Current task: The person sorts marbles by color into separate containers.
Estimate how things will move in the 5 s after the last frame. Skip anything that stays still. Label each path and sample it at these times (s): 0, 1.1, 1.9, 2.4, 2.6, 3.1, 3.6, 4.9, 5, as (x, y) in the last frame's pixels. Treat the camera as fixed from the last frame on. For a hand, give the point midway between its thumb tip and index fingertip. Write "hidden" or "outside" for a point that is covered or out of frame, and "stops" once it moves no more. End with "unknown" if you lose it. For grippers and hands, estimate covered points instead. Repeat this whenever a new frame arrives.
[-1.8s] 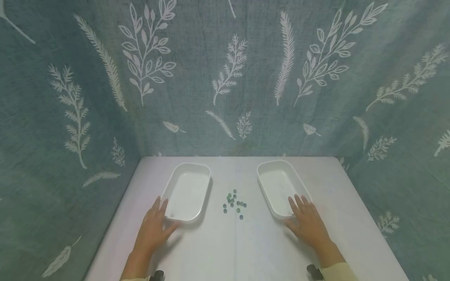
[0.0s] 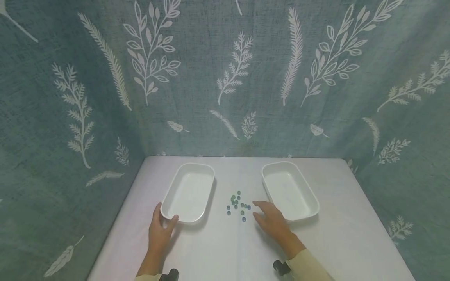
green glass marble: (243, 212) (243, 212) (242, 213) (244, 208) (243, 205) (234, 201) (226, 196) (207, 190) (207, 190)
right hand: (248, 206) (237, 208) (235, 209) (238, 204) (236, 201) (227, 198) (219, 194) (202, 187) (202, 187)

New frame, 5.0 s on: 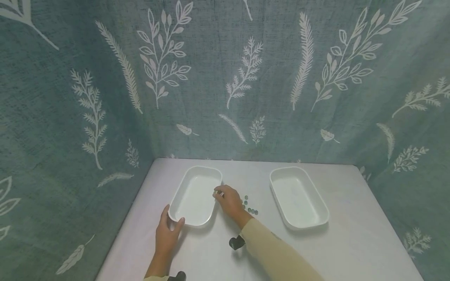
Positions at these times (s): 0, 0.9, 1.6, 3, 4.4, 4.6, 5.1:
green glass marble: (215, 194) (217, 193) (238, 185) stops
right hand: (209, 190) (210, 190) (210, 191) (250, 200) (248, 209) (248, 207) (245, 205)

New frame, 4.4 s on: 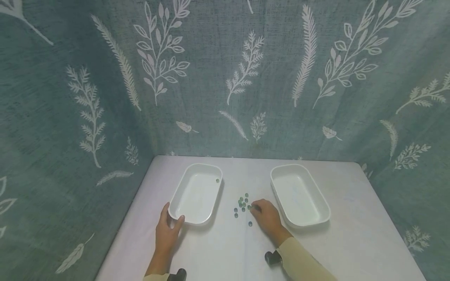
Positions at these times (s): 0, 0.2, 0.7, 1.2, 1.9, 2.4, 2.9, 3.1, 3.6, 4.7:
green glass marble: (252, 208) (252, 208) (250, 205) (244, 203) (232, 197) (225, 197) (221, 199) (218, 197) (216, 193) (216, 192)
right hand: (246, 205) (246, 204) (243, 201) (237, 200) (226, 195) (219, 194) (214, 196) (211, 195) (210, 191) (209, 190)

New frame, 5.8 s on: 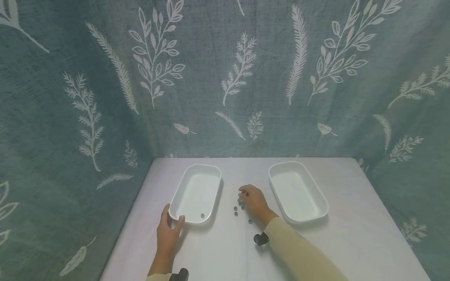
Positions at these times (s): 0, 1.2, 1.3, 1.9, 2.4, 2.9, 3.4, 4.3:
green glass marble: hidden (248, 204) (248, 203) (248, 203) (248, 200) (242, 200) (235, 200) (222, 197)
right hand: (234, 190) (242, 200) (241, 201) (242, 199) (241, 197) (234, 197) (228, 198) (214, 195)

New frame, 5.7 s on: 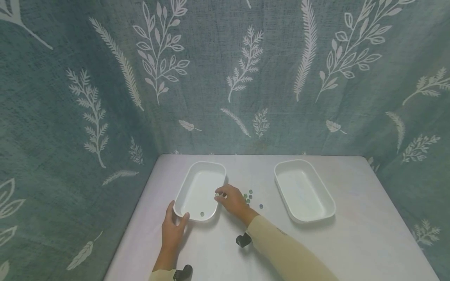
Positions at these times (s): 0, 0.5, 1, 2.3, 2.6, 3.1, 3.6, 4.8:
green glass marble: (217, 195) (203, 201) (203, 201) hidden hidden hidden hidden hidden
green glass marble: (250, 191) (250, 191) (250, 191) (251, 192) (251, 192) (252, 192) (254, 191) (241, 197)
right hand: (210, 193) (210, 193) (214, 192) (245, 187) (245, 187) (246, 187) (247, 186) (234, 195)

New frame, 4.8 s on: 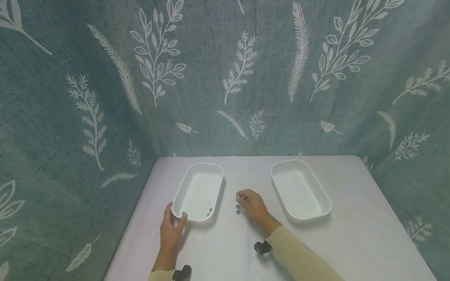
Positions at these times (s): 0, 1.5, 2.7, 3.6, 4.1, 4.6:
green glass marble: (238, 197) (213, 205) hidden hidden hidden hidden
right hand: (231, 195) (206, 203) (209, 202) (234, 194) stops

